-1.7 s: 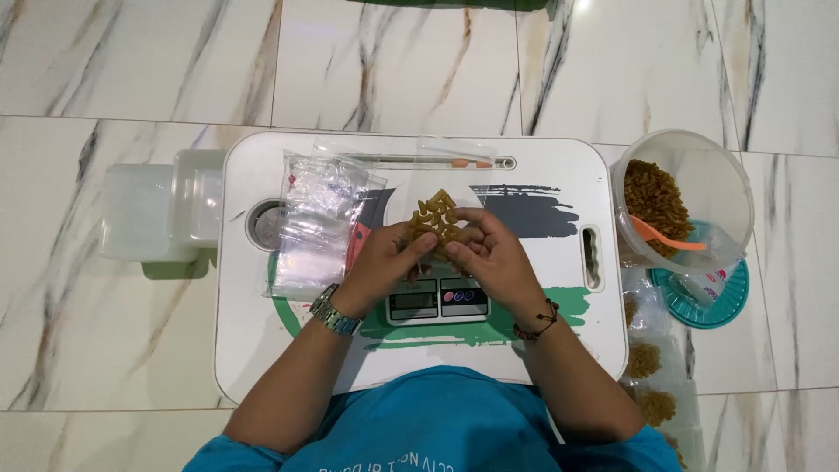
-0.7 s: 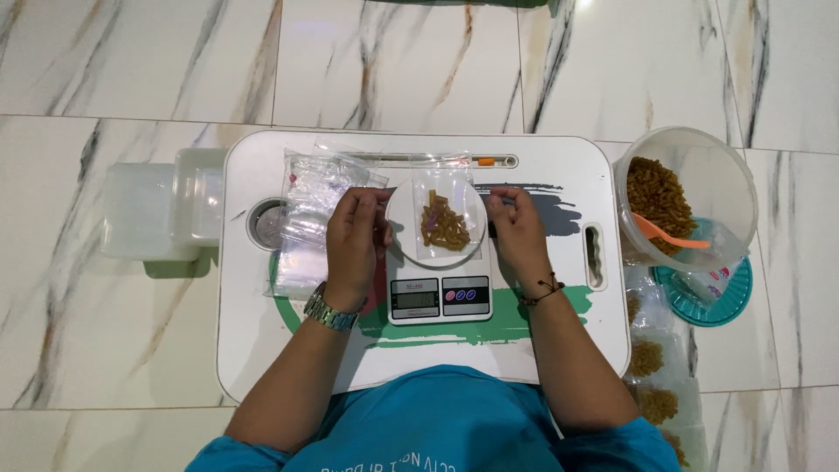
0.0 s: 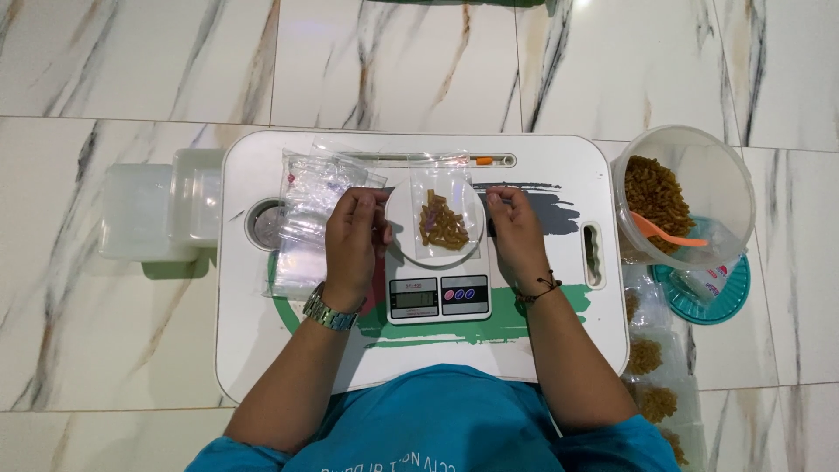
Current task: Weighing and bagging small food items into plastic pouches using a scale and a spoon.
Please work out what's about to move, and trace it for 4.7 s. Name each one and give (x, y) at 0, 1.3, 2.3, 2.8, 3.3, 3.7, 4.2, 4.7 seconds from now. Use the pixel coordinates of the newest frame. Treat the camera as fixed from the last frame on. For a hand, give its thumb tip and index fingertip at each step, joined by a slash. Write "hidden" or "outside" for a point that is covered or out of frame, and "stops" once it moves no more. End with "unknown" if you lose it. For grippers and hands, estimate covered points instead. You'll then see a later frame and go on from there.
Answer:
clear plastic pouch of macaroni snacks: (442, 214) (436, 268) (716, 241) (638, 297) (628, 302) (631, 297) (637, 303) hidden
left hand: (364, 194)/(386, 200) (435, 238)/(447, 225) (358, 195)/(373, 188) (343, 191)/(368, 189) (353, 194)/(368, 188) (345, 193)/(365, 188) (347, 195)/(304, 161) (328, 190)/(311, 179)
right hand: (495, 196)/(488, 193) (464, 242)/(463, 226) (767, 251)/(785, 253) (666, 309)/(675, 303) (642, 305)/(684, 314) (608, 305)/(635, 295) (752, 266)/(768, 265) (550, 156)/(566, 138)

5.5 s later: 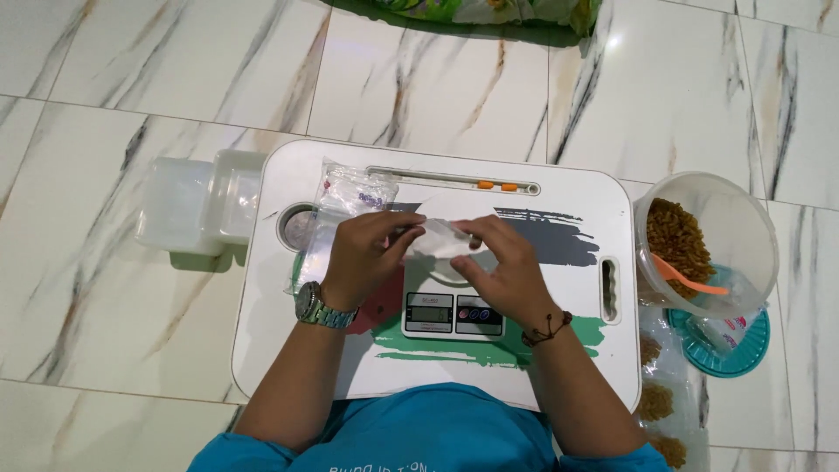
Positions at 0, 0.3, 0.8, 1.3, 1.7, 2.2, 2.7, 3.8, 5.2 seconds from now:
clear plastic zip pouch: (439, 241) (443, 224) (432, 222) (436, 221) (438, 223) (435, 223) (432, 225) (442, 221) (452, 245)
left hand: (419, 228)/(424, 219) (426, 220)/(414, 197) (461, 259)/(445, 255) (459, 263)/(449, 261) (462, 269)/(447, 263) (456, 260)/(445, 264) (448, 248)/(446, 263) (458, 256)/(449, 260) (448, 261)/(453, 206)
right hand: (449, 257)/(452, 226) (481, 232)/(484, 216) (451, 264)/(448, 241) (464, 256)/(452, 249) (459, 255)/(456, 256) (460, 250)/(449, 257) (446, 251)/(443, 247) (457, 251)/(442, 247) (462, 269)/(469, 230)

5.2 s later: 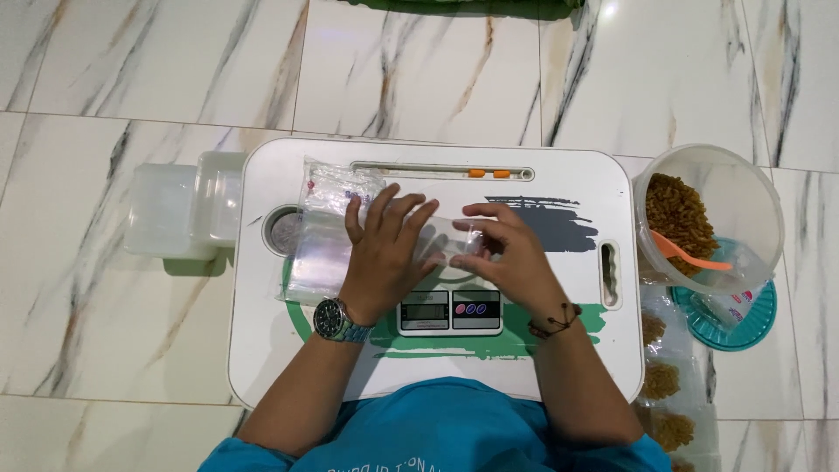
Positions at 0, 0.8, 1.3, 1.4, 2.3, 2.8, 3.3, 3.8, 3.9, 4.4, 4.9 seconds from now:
clear plastic zip pouch: (439, 239) (453, 242) (436, 241) (405, 243) (400, 226) (400, 225) (396, 226) stops
orange plastic spoon: (683, 256) (683, 256) (683, 256) (683, 256) (644, 220) (662, 198) (668, 196) (662, 197) stops
left hand: (437, 255)/(437, 199) (454, 260)/(438, 195) (450, 258)/(426, 216) (425, 250)/(398, 211) (401, 231)/(379, 182) (389, 225)/(371, 177) stops
right hand: (451, 264)/(456, 222) (478, 263)/(483, 220) (533, 221)/(538, 197) (608, 187)/(613, 170) (666, 232)/(663, 235) (687, 219)/(679, 234) (693, 218)/(685, 232) (687, 218)/(680, 229) (688, 217)/(683, 227) (690, 217)/(684, 226) (683, 215)/(677, 231)

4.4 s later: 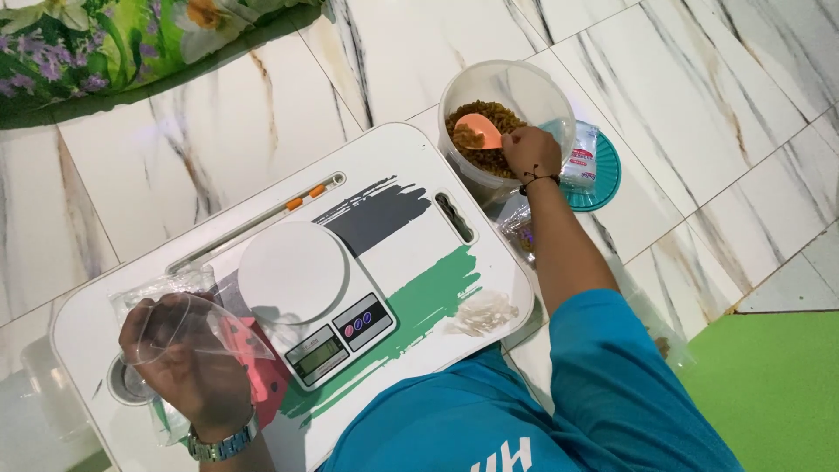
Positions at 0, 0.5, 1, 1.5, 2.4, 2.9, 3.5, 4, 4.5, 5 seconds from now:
clear plastic zip pouch: (203, 329) (200, 331) (221, 336) (254, 362) (212, 388) (218, 382) (216, 370) (218, 369) (220, 370) (226, 368)
orange plastic spoon: (482, 134) (476, 137) (456, 112) (205, 255) (206, 211) (492, 92) (479, 148) (476, 140) (476, 139) (492, 117)
left hand: (177, 341)/(141, 304) (179, 340)/(142, 300) (178, 338)/(176, 289) (191, 353)/(267, 282) (137, 380)/(224, 309) (117, 372)/(223, 285) (115, 360)/(207, 282) (121, 359)/(209, 283) (122, 362)/(210, 284) (132, 359)/(226, 279)
right hand: (509, 140)/(511, 149) (502, 142)/(507, 157) (500, 111)/(498, 120) (254, 208)/(264, 205) (262, 184)/(262, 179) (522, 112)/(521, 111) (502, 157)/(503, 162) (506, 150)/(508, 166) (505, 150)/(505, 161) (531, 124)/(527, 138)

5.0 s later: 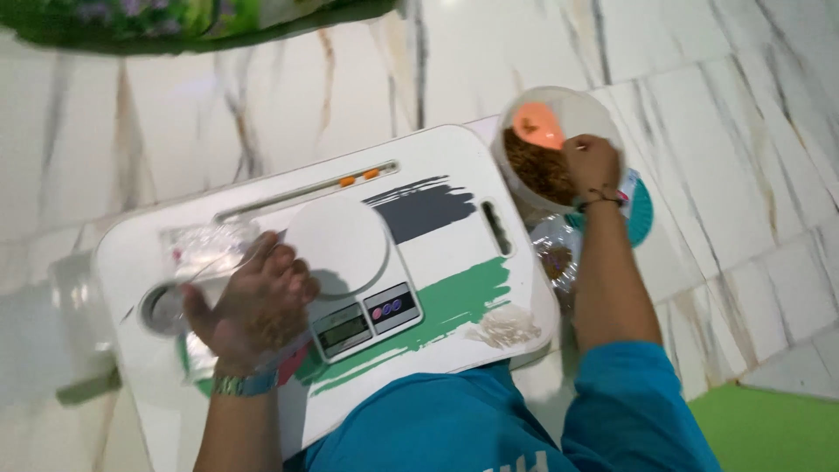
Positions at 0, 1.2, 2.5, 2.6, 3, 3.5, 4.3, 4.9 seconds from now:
clear plastic zip pouch: (264, 317) (259, 327) (308, 250) (312, 251) (304, 256) (302, 260) (295, 263) (308, 264)
orange plastic spoon: (541, 128) (523, 97) (529, 208) stops
left hand: (182, 290)/(276, 232) (168, 294)/(274, 225) (321, 266)/(323, 260) (316, 264)/(319, 264) (321, 269)/(321, 265) (299, 259)/(314, 264) (304, 263)/(319, 272) (315, 267)/(320, 274)
right hand: (579, 141)/(572, 154) (555, 129)/(548, 118) (333, 273)/(326, 227) (329, 286)/(323, 242) (324, 277)/(333, 275) (324, 290)/(347, 300) (321, 270)/(336, 288) (330, 266)/(328, 268)

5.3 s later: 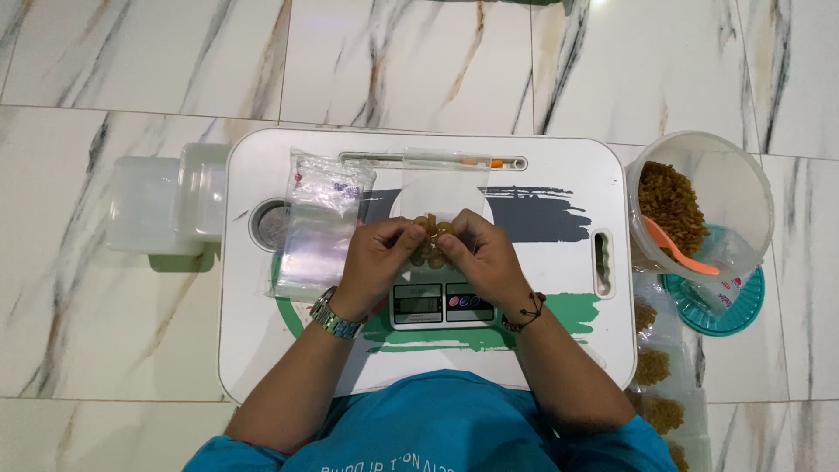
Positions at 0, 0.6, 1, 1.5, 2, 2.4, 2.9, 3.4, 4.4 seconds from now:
clear plastic zip pouch: (435, 224) (437, 223) (456, 208) (450, 206) (445, 208) (445, 207) (445, 207) (458, 211) (436, 215)
left hand: (420, 226)/(428, 244) (420, 222)/(426, 237) (441, 244)/(435, 244) (416, 228)/(418, 222) (386, 206)/(391, 203) (382, 206)/(388, 201) (385, 207)/(389, 201) (394, 207)/(388, 195) (430, 234)/(437, 219)
right hand: (436, 236)/(440, 250) (426, 244)/(431, 242) (461, 219)/(451, 225) (474, 210)/(476, 191) (463, 205)/(493, 183) (520, 177)/(497, 174) (500, 181)/(488, 180) (496, 193)/(498, 192) (480, 222)/(496, 207)

